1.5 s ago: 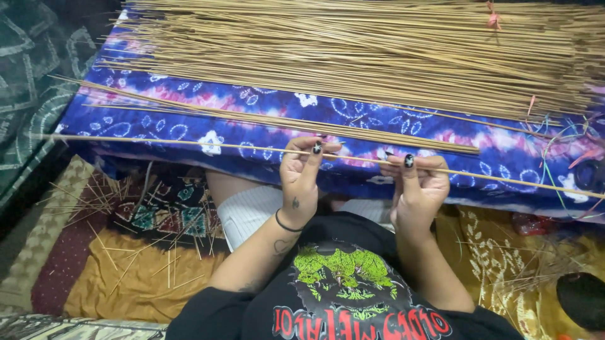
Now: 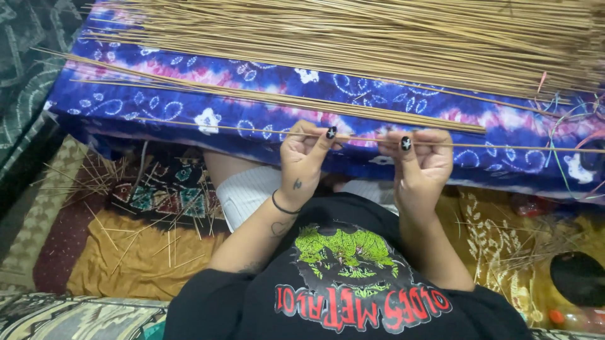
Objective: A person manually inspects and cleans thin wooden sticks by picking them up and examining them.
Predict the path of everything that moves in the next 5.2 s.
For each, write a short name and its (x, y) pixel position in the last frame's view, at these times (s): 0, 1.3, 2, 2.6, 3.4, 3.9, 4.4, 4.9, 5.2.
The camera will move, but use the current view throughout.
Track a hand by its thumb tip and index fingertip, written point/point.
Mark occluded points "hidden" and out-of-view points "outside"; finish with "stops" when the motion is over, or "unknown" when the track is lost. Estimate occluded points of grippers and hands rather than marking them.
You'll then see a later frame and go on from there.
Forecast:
thin wooden stick: (397, 141) (474, 158) (498, 156) (428, 152) (382, 140) (339, 142) (283, 145) (288, 96) (300, 97)
left hand: (333, 131)/(328, 134) (323, 131)/(331, 136) (331, 139)/(329, 137) (337, 142)/(334, 143) (335, 137)/(333, 136) (349, 150)/(346, 142) (366, 160)/(365, 146) (341, 102)/(346, 105) (328, 110)/(327, 106)
right hand: (407, 137)/(419, 135) (408, 140)/(421, 139) (427, 137)/(436, 140) (390, 144)/(397, 148) (414, 137)/(418, 139) (402, 139)/(404, 143) (375, 148)/(384, 151) (449, 116)/(475, 116) (458, 111)/(492, 112)

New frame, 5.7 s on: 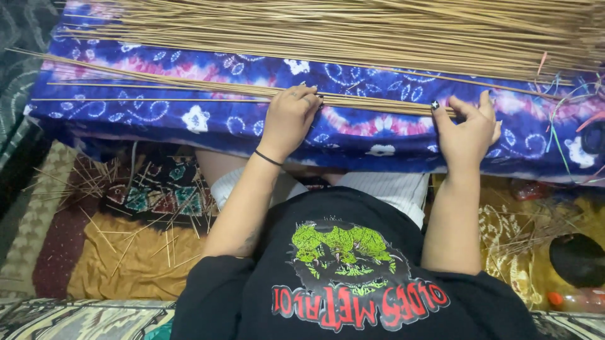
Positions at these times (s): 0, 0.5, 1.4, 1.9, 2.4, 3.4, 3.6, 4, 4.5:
thin wooden stick: (255, 101) (277, 104) stops
thin wooden stick: hidden hidden (332, 9) (314, 12) (271, 99) (360, 147) (357, 140) (362, 143) (355, 140)
left hand: (319, 102)/(316, 102) (328, 113)/(328, 98) (325, 106)/(322, 83) (328, 104)/(332, 90) (328, 115)/(339, 106) (337, 144)/(338, 139) (323, 137)/(323, 137) (317, 131)/(316, 129) (330, 133)/(327, 133)
right hand: (438, 108)/(446, 101) (459, 109)/(462, 101) (391, 23)/(389, 23) (378, 28)/(369, 28) (329, 142)/(336, 118) (380, 146)/(392, 149) (391, 138)/(399, 138) (398, 137)/(418, 136) (403, 137)/(415, 140)

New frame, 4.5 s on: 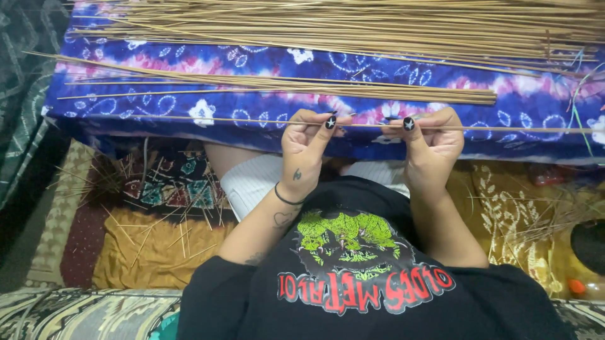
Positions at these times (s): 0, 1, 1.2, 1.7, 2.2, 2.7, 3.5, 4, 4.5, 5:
thin wooden stick: (359, 126) (301, 135) (300, 129) (272, 138) (276, 129) (247, 137) (222, 133) (220, 111) (218, 139) (256, 140)
left hand: (333, 119)/(330, 119) (349, 134)/(337, 132) (336, 126)/(328, 126) (332, 131)/(329, 128) (318, 126)/(310, 132) (333, 134)/(326, 135) (328, 132)/(319, 133) (323, 121)/(331, 130) (321, 134)/(322, 129) (334, 142)/(329, 134)
right hand: (410, 120)/(422, 123) (389, 128)/(402, 130) (408, 124)/(419, 126) (398, 132)/(408, 134) (398, 138)/(409, 138) (405, 135)/(417, 137) (412, 132)/(413, 131) (438, 134)/(424, 126) (452, 122)/(435, 121) (416, 132)/(420, 133)

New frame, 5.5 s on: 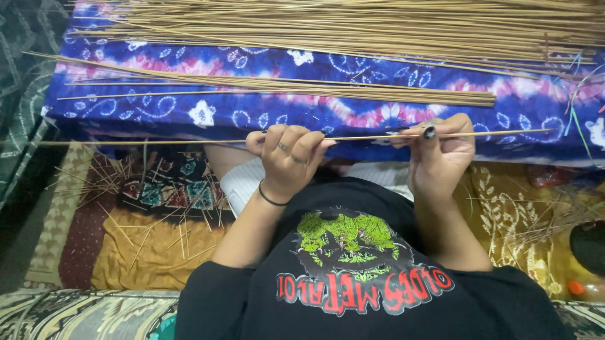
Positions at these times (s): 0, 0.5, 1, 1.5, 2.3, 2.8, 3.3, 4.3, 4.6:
thin wooden stick: (298, 140) (366, 147) (374, 142) (386, 143) (423, 151) (461, 139) (489, 143) (446, 136) (390, 144)
left hand: (332, 144)/(325, 136) (342, 149)/(332, 143) (342, 151)/(326, 137) (335, 143)/(328, 141) (346, 144)/(337, 144) (338, 143)/(326, 139) (346, 142)/(335, 142) (328, 136)/(324, 132) (349, 144)/(344, 141)
right hand: (431, 129)/(436, 130) (382, 146)/(392, 147) (402, 137)/(413, 141) (394, 137)/(407, 137) (372, 142)/(385, 142) (416, 130)/(427, 134) (382, 137)/(401, 136) (404, 129)/(408, 132) (370, 139)/(381, 140)

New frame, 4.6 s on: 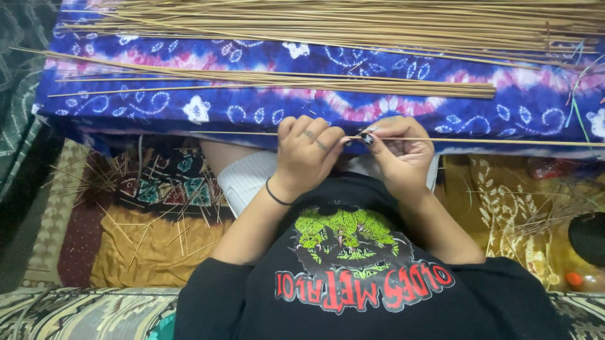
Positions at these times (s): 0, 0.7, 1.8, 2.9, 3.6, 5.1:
thin wooden stick: (388, 139) (345, 137) (249, 113) (272, 87) (258, 87) (258, 87)
left hand: (345, 141)/(340, 137) (344, 136)/(343, 134) (352, 112)/(347, 108) (377, 83)/(377, 67) (386, 81)/(382, 58) (333, 84)/(351, 89)
right hand: (367, 134)/(378, 135) (367, 131)/(379, 135) (373, 125)/(378, 99) (478, 92)/(491, 67) (453, 17)/(452, 7) (372, 104)/(389, 73)

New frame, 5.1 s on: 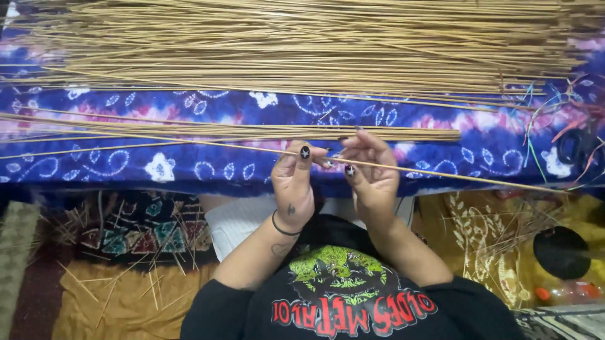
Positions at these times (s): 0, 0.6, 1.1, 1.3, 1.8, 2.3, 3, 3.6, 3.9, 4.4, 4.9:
thin wooden stick: (293, 154) (292, 181) (274, 199) (254, 207) (241, 197) (214, 196) (204, 207) (167, 209) (161, 202) (143, 216) (155, 192)
left hand: (305, 149)/(323, 151) (306, 183)/(308, 178) (289, 197)/(281, 198) (325, 208)/(314, 209) (295, 194)/(282, 197) (320, 199)/(304, 198) (307, 203)/(295, 205) (309, 199)/(297, 202) (309, 195)/(296, 198) (308, 199)/(297, 198) (288, 198)/(286, 185)
right hand: (346, 167)/(360, 133) (360, 179)/(373, 179) (363, 202)/(376, 197) (369, 197)/(381, 192) (377, 193)/(390, 194) (376, 192)/(385, 189) (374, 200)/(385, 199) (379, 196)/(390, 194) (383, 191)/(390, 188) (396, 188)/(395, 182) (421, 179)/(419, 174)

